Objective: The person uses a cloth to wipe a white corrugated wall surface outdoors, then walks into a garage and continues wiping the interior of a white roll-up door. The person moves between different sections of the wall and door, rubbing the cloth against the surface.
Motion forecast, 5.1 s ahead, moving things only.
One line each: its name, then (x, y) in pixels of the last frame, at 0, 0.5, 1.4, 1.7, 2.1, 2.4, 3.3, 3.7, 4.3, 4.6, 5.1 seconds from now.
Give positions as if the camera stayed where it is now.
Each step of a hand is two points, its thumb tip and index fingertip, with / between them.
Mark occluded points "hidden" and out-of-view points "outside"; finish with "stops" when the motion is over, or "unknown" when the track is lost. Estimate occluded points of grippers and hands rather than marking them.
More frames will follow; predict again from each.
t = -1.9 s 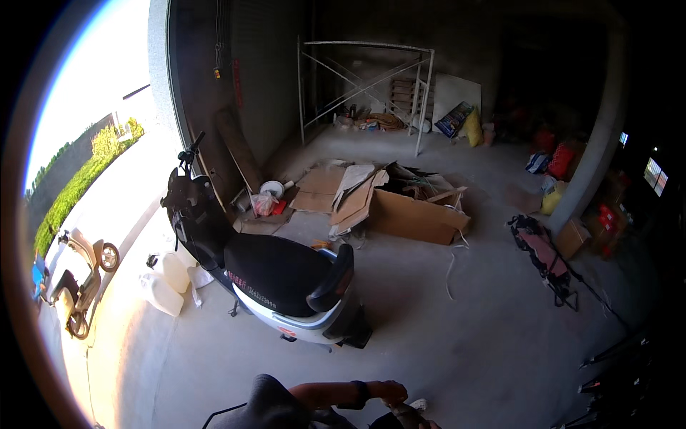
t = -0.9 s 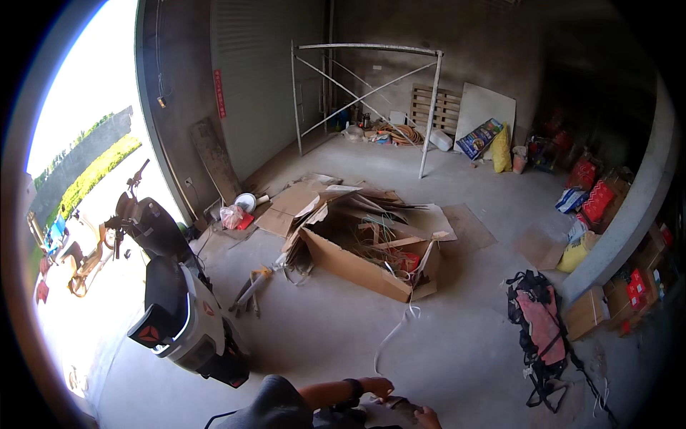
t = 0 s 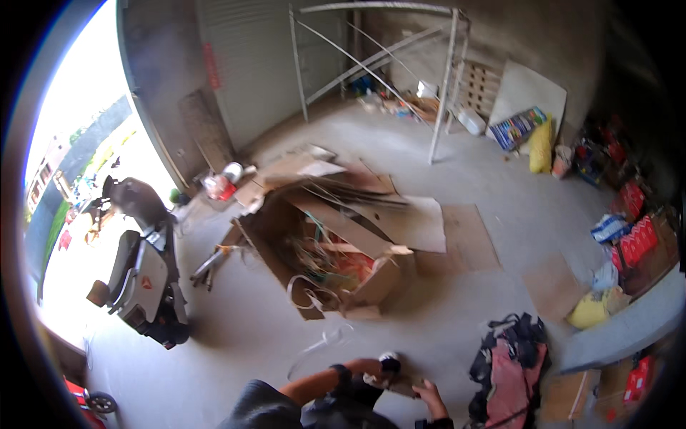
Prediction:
brown cloth: (397, 383) (483, 298) (455, 151) (441, 139) (408, 116) (374, 104) (300, 71) (271, 62) (255, 35) (257, 17) (260, 10)
left hand: (378, 381)/(373, 380) (463, 296)/(463, 290) (447, 155)/(445, 149) (436, 137)/(433, 134) (406, 114)/(402, 112) (371, 101)/(368, 102) (301, 72)/(299, 70) (271, 63)/(269, 60) (254, 36)/(256, 34) (255, 19)/(256, 18) (256, 10)/(256, 9)
right hand: (411, 386)/(415, 382) (492, 303)/(495, 293) (463, 151)/(461, 151) (449, 144)/(446, 142) (414, 119)/(411, 119) (377, 104)/(376, 106) (300, 70)/(299, 71) (272, 62)/(273, 60) (256, 36)/(256, 33) (261, 16)/(261, 15) (262, 9)/(262, 8)

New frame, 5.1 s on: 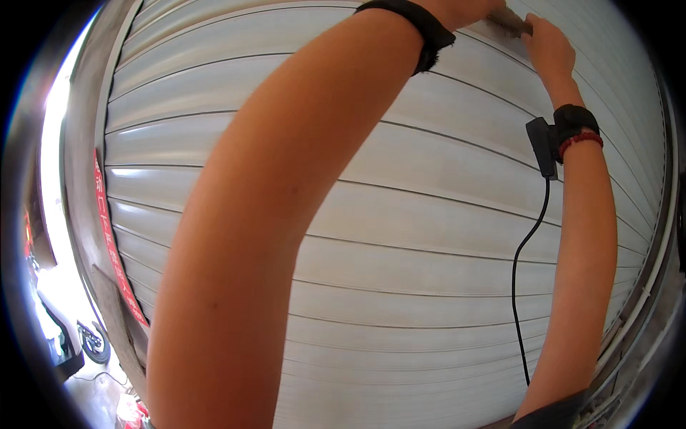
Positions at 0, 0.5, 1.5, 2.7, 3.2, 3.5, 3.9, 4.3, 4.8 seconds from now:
brown cloth: (510, 20) (504, 17) outside outside outside outside (555, 91) (574, 158) (569, 172)
left hand: outside outside outside outside outside outside (537, 79)/(541, 75) (566, 130)/(569, 123) (564, 124)/(556, 136)
right hand: (526, 33)/(529, 26) (521, 22)/(525, 25) outside outside outside outside (568, 94)/(566, 95) (587, 158)/(576, 158) (586, 176)/(577, 183)

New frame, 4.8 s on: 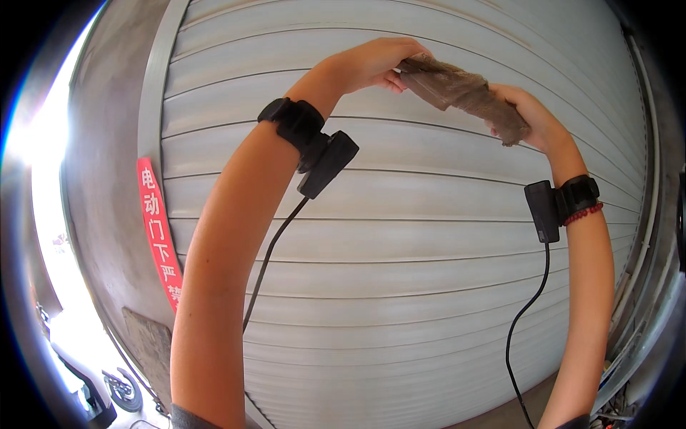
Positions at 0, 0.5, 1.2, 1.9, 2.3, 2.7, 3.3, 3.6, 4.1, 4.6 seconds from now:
brown cloth: (465, 93) (434, 142) (436, 120) (425, 107) (427, 117) (432, 101) (431, 70) (416, 59) (387, 31) (387, 53)
left hand: (424, 49)/(432, 66) (402, 97)/(402, 113) (391, 127)/(411, 82) (389, 54)/(382, 83) (383, 82)/(385, 104) (398, 98)/(397, 74) (405, 47)/(383, 67) (391, 40)/(385, 54) (361, 21)/(353, 29) (348, 51)/(350, 29)
right hand: (492, 90)/(485, 103) (462, 141)/(449, 144) (469, 123)/(449, 127) (451, 111)/(430, 111) (476, 109)/(460, 97) (480, 100)/(469, 101) (476, 68)/(486, 55) (449, 69)/(451, 39) (432, 42)/(427, 27) (424, 34)/(421, 33)

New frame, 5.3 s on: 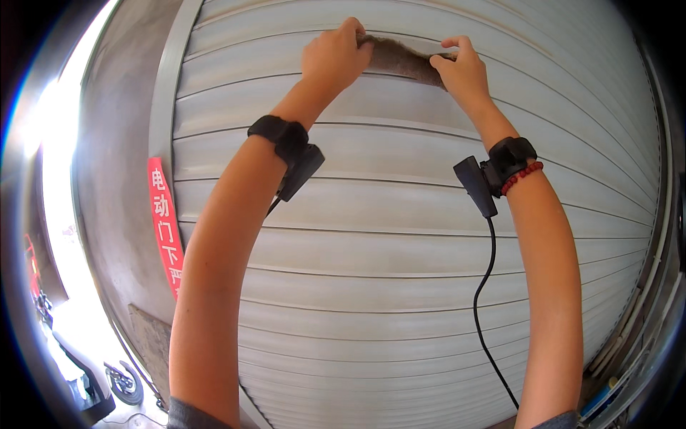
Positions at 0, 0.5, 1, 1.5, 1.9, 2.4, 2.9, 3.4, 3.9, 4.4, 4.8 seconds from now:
brown cloth: (401, 60) (398, 59) (393, 62) (467, 37) (491, 34) (461, 23) (420, 13) outside outside (542, 66) (623, 209)
left hand: (367, 48)/(361, 33) (375, 42)/(379, 41) (371, 62)/(375, 45) (439, 24)/(438, 22) (459, 18)/(458, 13) (417, 5)/(420, 3) outside outside outside (526, 62)/(526, 55) (623, 195)/(627, 193)
right hand: (436, 64)/(446, 49) (424, 71)/(421, 59) (422, 70)/(415, 56) (488, 34)/(480, 27) (508, 40)/(499, 27) (482, 29)/(477, 23) (445, 16)/(448, 15) outside outside (557, 72)/(553, 69) (620, 225)/(622, 219)

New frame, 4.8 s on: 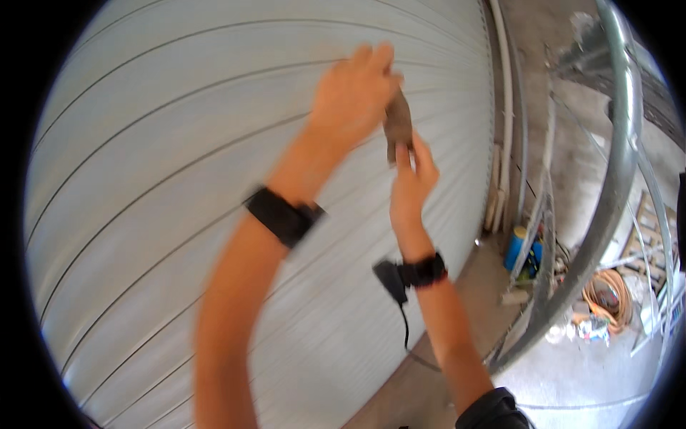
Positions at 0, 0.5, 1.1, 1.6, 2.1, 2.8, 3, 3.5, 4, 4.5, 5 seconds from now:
brown cloth: (398, 120) (421, 390) (427, 398) (450, 347) (475, 284) (500, 256) (508, 256) (513, 242) (515, 227) (515, 196) (509, 138)
left hand: (383, 97)/(394, 89) (411, 387)/(417, 378) (417, 391)/(422, 382) (440, 337)/(446, 328) (466, 276)/(471, 269) (492, 248)/(495, 247) (501, 246)/(503, 247) (507, 233)/(508, 233) (511, 216)/(511, 217) (511, 185)/(511, 185) (516, 140)/(516, 139)
right hand: (404, 148)/(408, 135) (428, 400)/(427, 393) (435, 407)/(436, 398) (456, 359)/(459, 349) (477, 295)/(477, 291) (506, 263)/(505, 258) (512, 263)/(511, 261) (516, 248)/(515, 247) (519, 232)/(518, 234) (516, 204)/(515, 204) (516, 145)/(515, 144)

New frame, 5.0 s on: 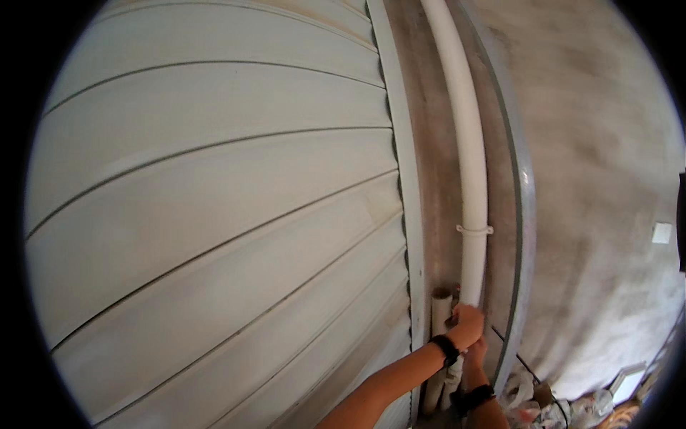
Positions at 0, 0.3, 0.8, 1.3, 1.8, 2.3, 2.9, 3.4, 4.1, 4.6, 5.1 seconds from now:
brown cloth: (454, 319) (479, 199) (408, 14) (367, 3) (373, 7) (359, 8) outside outside hidden outside outside
left hand: (472, 326)/(472, 323) (476, 206)/(479, 203) outside outside outside outside outside outside unknown
right hand: (472, 334)/(471, 329) (474, 217)/(477, 209) (421, 25)/(422, 12) (379, 6)/outside (375, 7)/outside (365, 6)/outside outside outside (81, 99)/(76, 100) outside outside

